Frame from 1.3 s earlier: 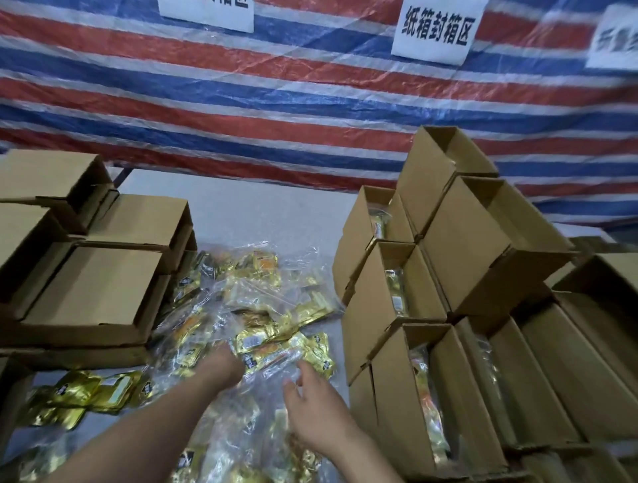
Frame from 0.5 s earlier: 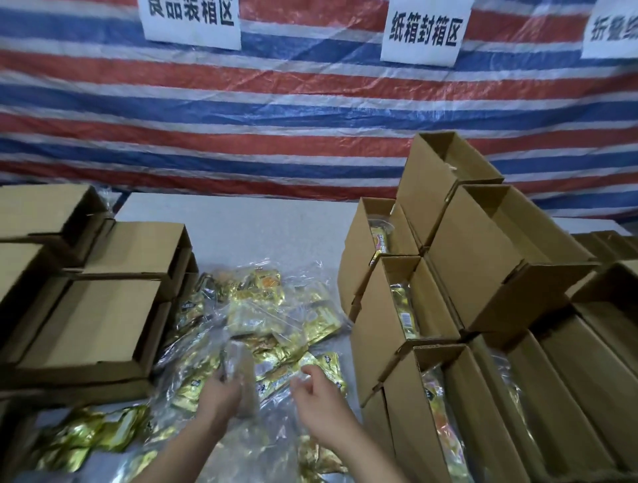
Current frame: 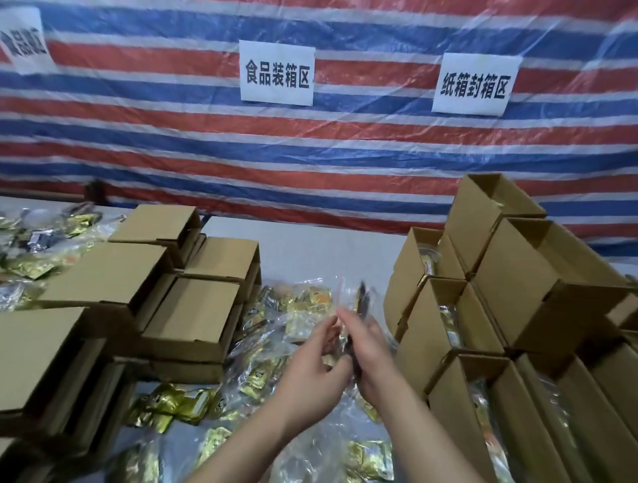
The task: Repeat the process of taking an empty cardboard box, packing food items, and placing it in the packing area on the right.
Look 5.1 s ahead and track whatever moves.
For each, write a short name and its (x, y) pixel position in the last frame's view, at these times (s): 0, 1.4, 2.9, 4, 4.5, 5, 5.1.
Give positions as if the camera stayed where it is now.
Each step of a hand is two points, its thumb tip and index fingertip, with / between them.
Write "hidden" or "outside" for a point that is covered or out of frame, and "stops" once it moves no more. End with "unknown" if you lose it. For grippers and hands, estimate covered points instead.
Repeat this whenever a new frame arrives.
open brown cardboard box: hidden outside outside (497, 367) outside (629, 393) (628, 390)
clear bag of gold snack packets: (349, 319) outside outside (520, 383) outside outside outside
left hand: (351, 356)/(350, 311) outside outside (500, 325)/(469, 313) outside/(610, 347) outside/(590, 347) outside/(588, 347)
right hand: (333, 309)/(332, 315) outside outside (552, 340)/(541, 340) outside outside outside

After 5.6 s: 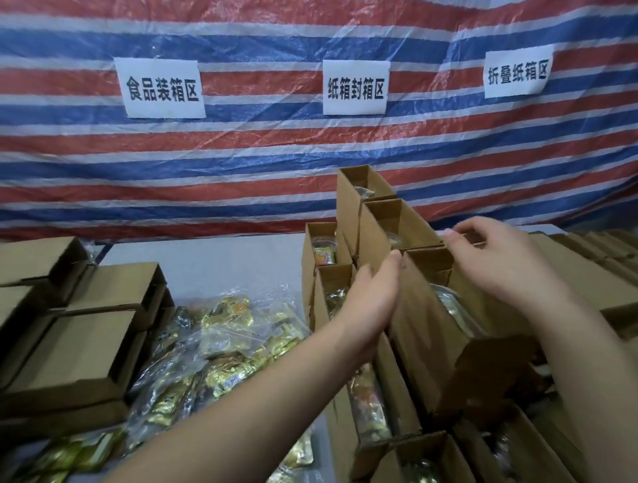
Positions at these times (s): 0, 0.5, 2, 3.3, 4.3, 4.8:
open brown cardboard box: (461, 329) (404, 341) stops
open brown cardboard box: (16, 314) (16, 314) outside outside outside outside
clear bag of gold and orange snack packets: (171, 475) (171, 475) (171, 475) (168, 470) (164, 421) (190, 356)
left hand: (397, 248)/(386, 264) (148, 351)/(158, 359) outside (160, 453)/(168, 473) (160, 431)/(146, 423) (155, 324)/(178, 327)
right hand: (442, 230)/(446, 223) (207, 316)/(208, 326) (64, 347)/(70, 344) outside (211, 439)/(215, 441) (165, 333)/(145, 345)

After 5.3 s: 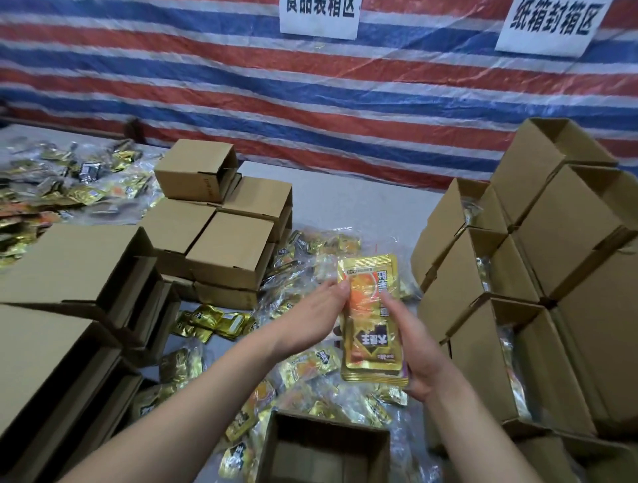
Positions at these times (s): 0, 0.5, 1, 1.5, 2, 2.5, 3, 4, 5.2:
open brown cardboard box: (324, 450) (322, 460) (328, 451) (329, 449) (330, 448) (325, 449) (313, 439) stops
clear bag of gold and orange snack packets: (371, 319) (319, 415) (300, 454) (298, 450) (316, 453) stops
clear bag of gold and orange snack packets: (148, 400) (148, 400) (148, 400) (148, 400) (148, 400) (148, 400) (145, 409) (268, 292) (342, 394)
left hand: (349, 278)/(369, 290) (289, 397)/(295, 404) (294, 393)/(293, 414) (297, 391)/(294, 414) (297, 388)/(295, 412) (211, 383)/(211, 382) (196, 423)/(181, 374) (288, 276)/(268, 285) (292, 401)/(294, 382)
right hand: (372, 291)/(344, 294) (325, 441)/(299, 389) (300, 476)/(302, 431) (294, 443)/(307, 457) (327, 384)/(336, 402) (333, 390)/(345, 409) (328, 375)/(335, 394) (289, 305)/(287, 280) (334, 431)/(322, 363)

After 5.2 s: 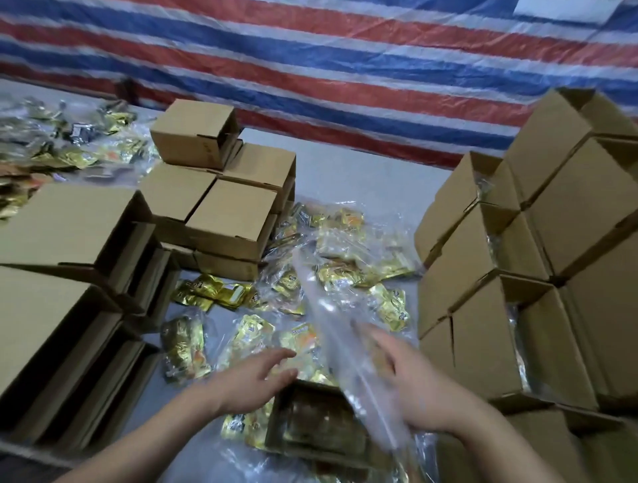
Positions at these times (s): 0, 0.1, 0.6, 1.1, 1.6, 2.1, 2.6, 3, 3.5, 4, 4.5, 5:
open brown cardboard box: (329, 423) (321, 438) (326, 419) (325, 424) (333, 420) (337, 421) (343, 425) (359, 426) (498, 309) outside outside outside
clear bag of gold and orange snack packets: (359, 364) (312, 403) (297, 421) (303, 418) (292, 417) (301, 419) (332, 423) (340, 423) (443, 309) outside outside outside
left hand: (295, 370)/(297, 352) (283, 394)/(292, 382) (299, 365)/(304, 379) (299, 360)/(303, 370) (303, 360)/(296, 383) (304, 361)/(298, 380) (305, 358)/(307, 378) (314, 353)/(315, 372) (385, 309)/(431, 274) outside outside outside
right hand: (342, 399)/(331, 333) (308, 433)/(297, 371) (305, 429)/(298, 393) (309, 435)/(312, 396) (297, 411)/(297, 403) (302, 403)/(294, 406) (361, 382)/(353, 358) (362, 388)/(362, 393) (474, 276)/(469, 290) outside outside outside

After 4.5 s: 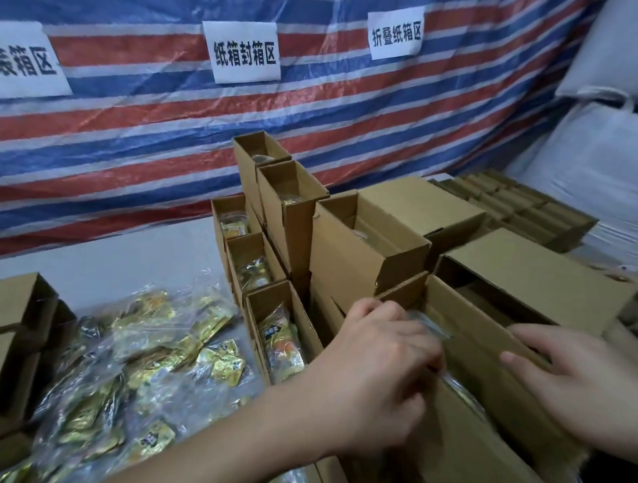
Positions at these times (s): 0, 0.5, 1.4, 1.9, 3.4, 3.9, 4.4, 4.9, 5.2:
open brown cardboard box: (469, 383) (463, 353) (454, 348) (451, 347) (253, 360) hidden hidden hidden hidden
clear bag of gold and orange snack packets: (454, 383) (462, 348) (436, 298) (435, 299) hidden hidden hidden hidden hidden
left hand: (423, 390)/(443, 375) (427, 339)/(450, 329) (419, 324)/(437, 315) (419, 325)/(437, 314) (67, 355)/(83, 343) outside outside outside outside
right hand: (493, 356)/(478, 350) (504, 325)/(487, 311) (495, 311)/(485, 292) (491, 312)/(481, 292) (72, 332)/(99, 315) outside outside outside outside

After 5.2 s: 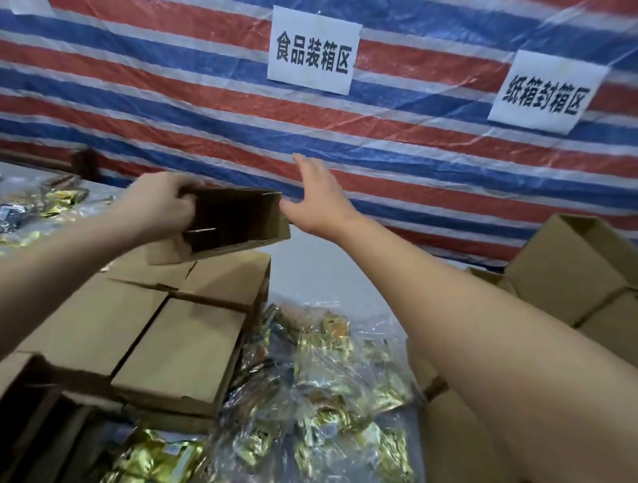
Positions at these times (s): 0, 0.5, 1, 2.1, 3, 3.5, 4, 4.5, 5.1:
open brown cardboard box: (219, 224) outside outside outside outside outside outside stops
clear bag of gold snack packets: (155, 460) (155, 460) (155, 460) (149, 461) (161, 464) (141, 455) (248, 425) (326, 434) (319, 434)
left hand: (194, 196)/(208, 185) (331, 477)/outside outside/(338, 467) outside/(140, 424) (139, 475)/(162, 440) (155, 480)/(169, 422) (283, 443)/(285, 360) outside/(346, 377) outside/(306, 399)
right hand: (281, 199)/(293, 153) outside outside outside outside outside/(285, 480) (281, 463)/(292, 370) (349, 468)/(346, 426) (337, 467)/(338, 418)

